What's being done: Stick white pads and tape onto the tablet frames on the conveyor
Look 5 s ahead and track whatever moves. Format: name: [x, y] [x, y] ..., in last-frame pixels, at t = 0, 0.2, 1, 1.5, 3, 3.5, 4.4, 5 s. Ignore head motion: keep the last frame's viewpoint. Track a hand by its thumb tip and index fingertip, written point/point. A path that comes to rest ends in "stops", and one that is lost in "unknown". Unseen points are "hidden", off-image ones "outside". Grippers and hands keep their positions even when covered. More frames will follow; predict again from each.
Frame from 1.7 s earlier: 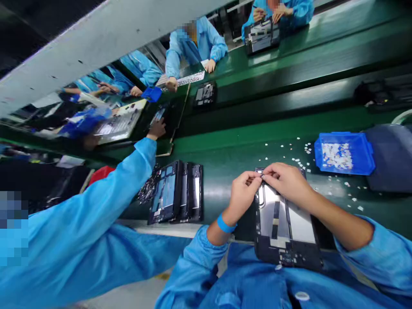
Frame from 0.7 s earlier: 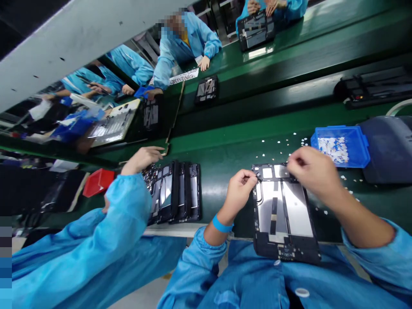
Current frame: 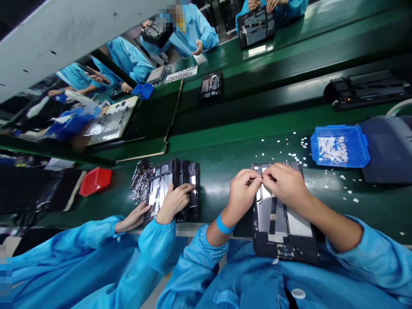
left hand: [260, 178]/[262, 181] [258, 177]/[259, 178] [256, 176]/[255, 177] [255, 174]/[254, 176] [256, 173]/[254, 172] [254, 174]/[254, 171] [250, 173]/[257, 168] [249, 175]/[258, 168]
right hand: [266, 175]/[265, 180] [271, 172]/[270, 177] [263, 174]/[262, 178] [311, 155]/[310, 158] [262, 174]/[263, 179] [321, 156]/[321, 163] [263, 166]/[268, 172] [270, 176]/[258, 173]

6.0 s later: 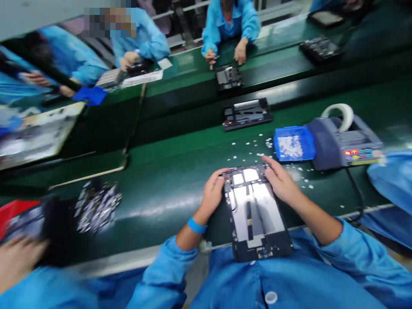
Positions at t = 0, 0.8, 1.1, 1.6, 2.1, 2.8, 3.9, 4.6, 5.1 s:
left hand: [222, 176]/[227, 171] [214, 172]/[214, 170] [202, 173]/[202, 172] [200, 176]/[200, 174] [204, 178]/[201, 176] [205, 179]/[202, 176] [201, 180]/[199, 177] [201, 183]/[198, 180] unknown
right hand: [265, 171]/[260, 160] [375, 168]/[372, 165] [380, 164]/[373, 146] [378, 158]/[364, 145] [380, 157]/[365, 152] [387, 162]/[376, 156] [341, 166]/[334, 163] [399, 171]/[369, 179] [386, 161]/[357, 167]

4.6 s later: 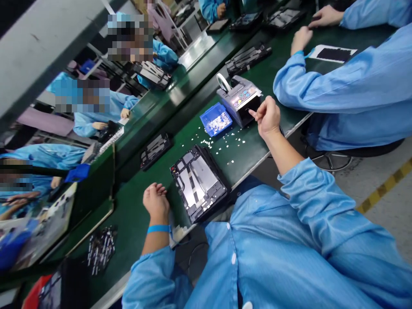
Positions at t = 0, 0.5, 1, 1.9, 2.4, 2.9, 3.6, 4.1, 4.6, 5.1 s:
right hand: [269, 93]/[263, 111] [265, 91]/[260, 108] [251, 109]/[253, 107] [256, 107]/[258, 103] [252, 101]/[260, 103] unknown

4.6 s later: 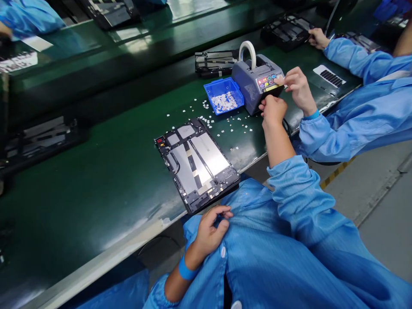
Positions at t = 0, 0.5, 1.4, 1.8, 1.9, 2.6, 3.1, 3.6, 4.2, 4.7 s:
left hand: [227, 220]/[230, 209] [227, 221]/[230, 210] [230, 217]/[233, 207] [230, 214]/[232, 205] [230, 214]/[232, 205] [231, 213]/[233, 205] [232, 214]/[233, 206] [245, 190]/[251, 187] [256, 159]/[264, 164] [270, 166]/[269, 175]
right hand: [266, 93]/[266, 99] [270, 101]/[270, 104] [276, 100]/[276, 103] [285, 96]/[282, 87] [290, 92]/[284, 77] [272, 104]/[274, 103] [264, 96]/[270, 99] [259, 165]/[259, 169] [265, 185]/[263, 172] [293, 93]/[284, 78]

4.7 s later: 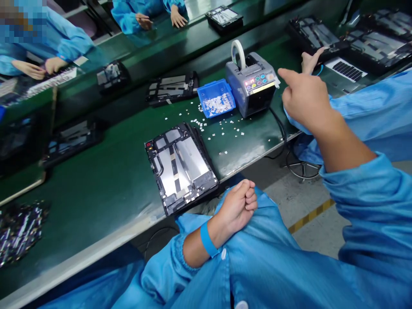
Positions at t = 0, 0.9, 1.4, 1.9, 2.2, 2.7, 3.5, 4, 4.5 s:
small piece of pale tape: hidden [259, 99] [259, 112] [260, 127] [262, 135] [206, 178] hidden hidden hidden
left hand: [252, 177]/[252, 186] [253, 183]/[251, 192] [251, 184]/[250, 193] [250, 184]/[250, 190] [249, 184]/[250, 189] [204, 156]/[221, 161] [79, 153]/[116, 138] [112, 142]/[138, 141] [129, 135]/[155, 139]
right hand: [285, 96]/[275, 79] [288, 99]/[278, 86] [257, 100]/[258, 105] [259, 125]/[260, 130] [262, 134]/[262, 140] [219, 179]/[226, 180] [209, 84]/[211, 85] [258, 101]/[265, 104] [255, 102]/[262, 109]

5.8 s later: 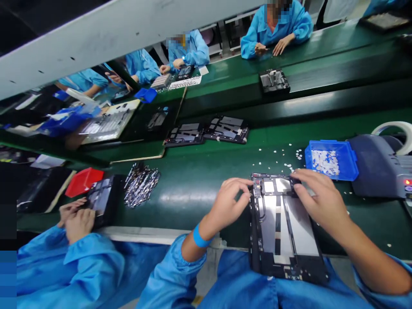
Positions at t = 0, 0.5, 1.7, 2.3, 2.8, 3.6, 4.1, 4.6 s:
black tablet frame with silver panels: [284, 227] [277, 230] [279, 234] [280, 233] [282, 234] [280, 229] [255, 219] [168, 194]
left hand: [251, 192]/[251, 195] [246, 204]/[251, 205] [250, 186]/[250, 189] [247, 185]/[249, 188] [247, 186]/[249, 187] [249, 188]/[249, 180] [229, 214]/[220, 191] [166, 192]/[155, 181]
right hand: [292, 186]/[286, 176] [277, 190]/[269, 178] [264, 187]/[253, 184] [265, 185]/[253, 184] [265, 186]/[253, 184] [265, 185]/[257, 182] [277, 224]/[267, 202] [235, 120]/[237, 124]

